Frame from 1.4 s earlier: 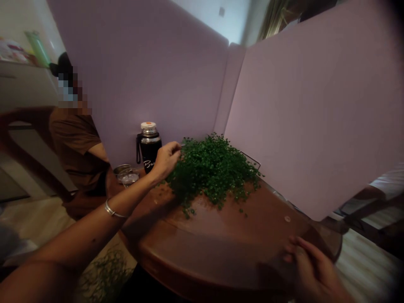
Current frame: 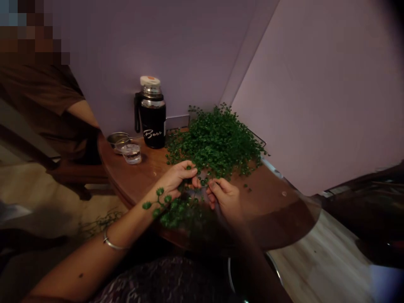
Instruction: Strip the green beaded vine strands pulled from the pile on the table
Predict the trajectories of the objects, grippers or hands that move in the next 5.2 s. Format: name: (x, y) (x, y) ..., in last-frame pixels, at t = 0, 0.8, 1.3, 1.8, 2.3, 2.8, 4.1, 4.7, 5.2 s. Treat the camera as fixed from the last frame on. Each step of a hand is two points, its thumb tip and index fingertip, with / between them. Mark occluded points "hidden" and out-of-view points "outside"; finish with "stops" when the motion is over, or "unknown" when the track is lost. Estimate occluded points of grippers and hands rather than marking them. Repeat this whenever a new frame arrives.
green beaded vine strand: (184, 205) (191, 216) (171, 222) (165, 241) (165, 230) (167, 230) (158, 241) (149, 261) (130, 236)
left hand: (202, 171)/(195, 171) (213, 195)/(209, 185) (211, 204)/(206, 205) (203, 219)/(201, 220) (203, 202)/(198, 205) (207, 202)/(206, 202) (200, 203)/(197, 211) (204, 223)/(202, 235) (169, 198)/(169, 201)
right hand: (209, 182)/(207, 185) (209, 187)/(209, 197) (209, 199)/(211, 210) (216, 226)/(216, 236) (218, 201)/(211, 200) (214, 210)/(209, 206) (229, 211)/(219, 211) (236, 228)/(241, 251) (253, 221)/(247, 220)

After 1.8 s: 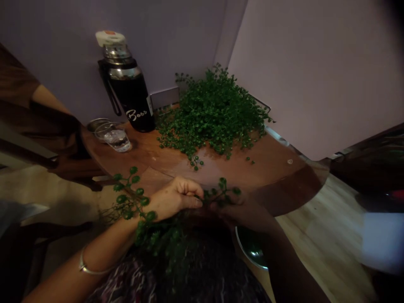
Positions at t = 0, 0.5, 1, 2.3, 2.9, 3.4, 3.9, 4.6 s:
green beaded vine strand: (163, 227) (161, 217) (164, 216) (153, 230) (144, 251) (121, 229) (142, 236) (146, 232)
left hand: (201, 201)/(199, 203) (200, 183)/(195, 187) (205, 183)/(204, 183) (197, 185)/(194, 193) (202, 205)/(201, 218) (161, 184)/(163, 187) (188, 195)/(190, 203) (191, 193)/(194, 196)
right hand: (217, 205)/(218, 215) (217, 181)/(210, 180) (213, 189)/(208, 186) (229, 189)/(219, 189) (238, 206)/(245, 227) (257, 196)/(251, 195) (209, 200)/(211, 213) (208, 205)/(209, 211)

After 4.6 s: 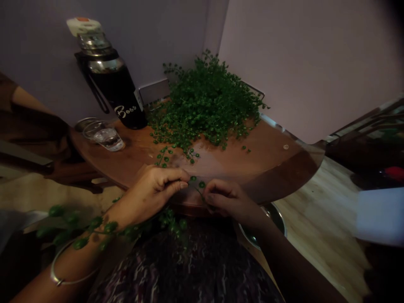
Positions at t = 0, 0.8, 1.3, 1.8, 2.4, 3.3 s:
green beaded vine strand: (144, 226) (145, 240) (156, 217) (175, 207) (176, 214) (172, 220)
left hand: (187, 184)/(190, 187) (187, 189)/(189, 196) (190, 175)/(186, 169) (206, 175)/(208, 175) (211, 181)/(205, 181) (207, 186)/(196, 195)
right hand: (205, 195)/(207, 201) (241, 171)/(243, 176) unknown

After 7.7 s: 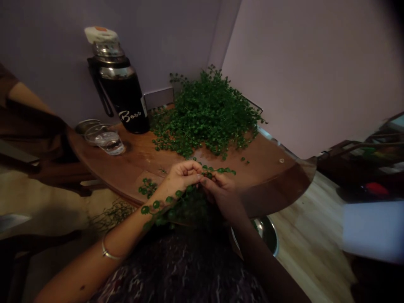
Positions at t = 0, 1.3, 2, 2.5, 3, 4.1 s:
green beaded vine strand: (183, 202) (174, 198) (175, 205) (178, 212) hidden (159, 226)
left hand: (207, 178)/(202, 176) (208, 185)/(200, 192) (205, 182)/(195, 190) (206, 186)/(197, 192) unknown
right hand: (202, 178)/(205, 185) (206, 186)/(209, 194) (205, 193)/(210, 204) (214, 203)/(215, 217) (234, 187)/(227, 182) (218, 211)/(221, 224)

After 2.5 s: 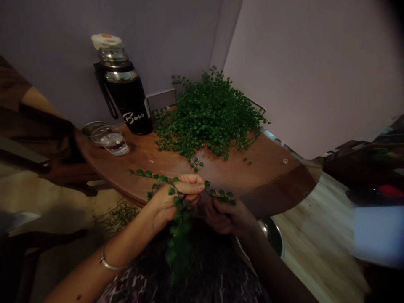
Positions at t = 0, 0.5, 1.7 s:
green beaded vine strand: (178, 210) hidden (160, 224)
right hand: (214, 202)/(216, 216) (235, 187)/(228, 181) (218, 210)/(222, 224)

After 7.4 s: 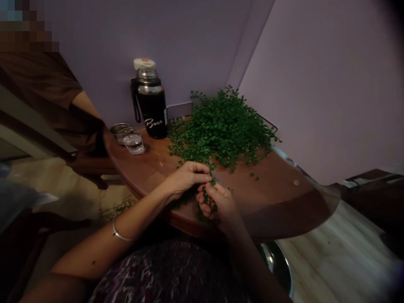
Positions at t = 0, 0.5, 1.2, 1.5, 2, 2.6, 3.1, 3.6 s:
green beaded vine strand: (202, 199) (199, 191) (196, 192) (183, 197) (178, 194) (176, 201) (176, 200) (176, 196)
left hand: (215, 180)/(212, 183) (208, 174)/(205, 176) (207, 187)/(204, 183) (205, 192)/(205, 192) (202, 188)/(202, 187) (211, 201)/(200, 204) (208, 196)/(203, 197) (209, 196)/(198, 198)
right hand: (206, 183)/(201, 190) (211, 181)/(199, 189) (208, 182)/(207, 186) (209, 188)/(208, 191) (220, 186)/(221, 184) (203, 197)/(206, 196) (207, 194)/(206, 198) (219, 180)/(218, 184)

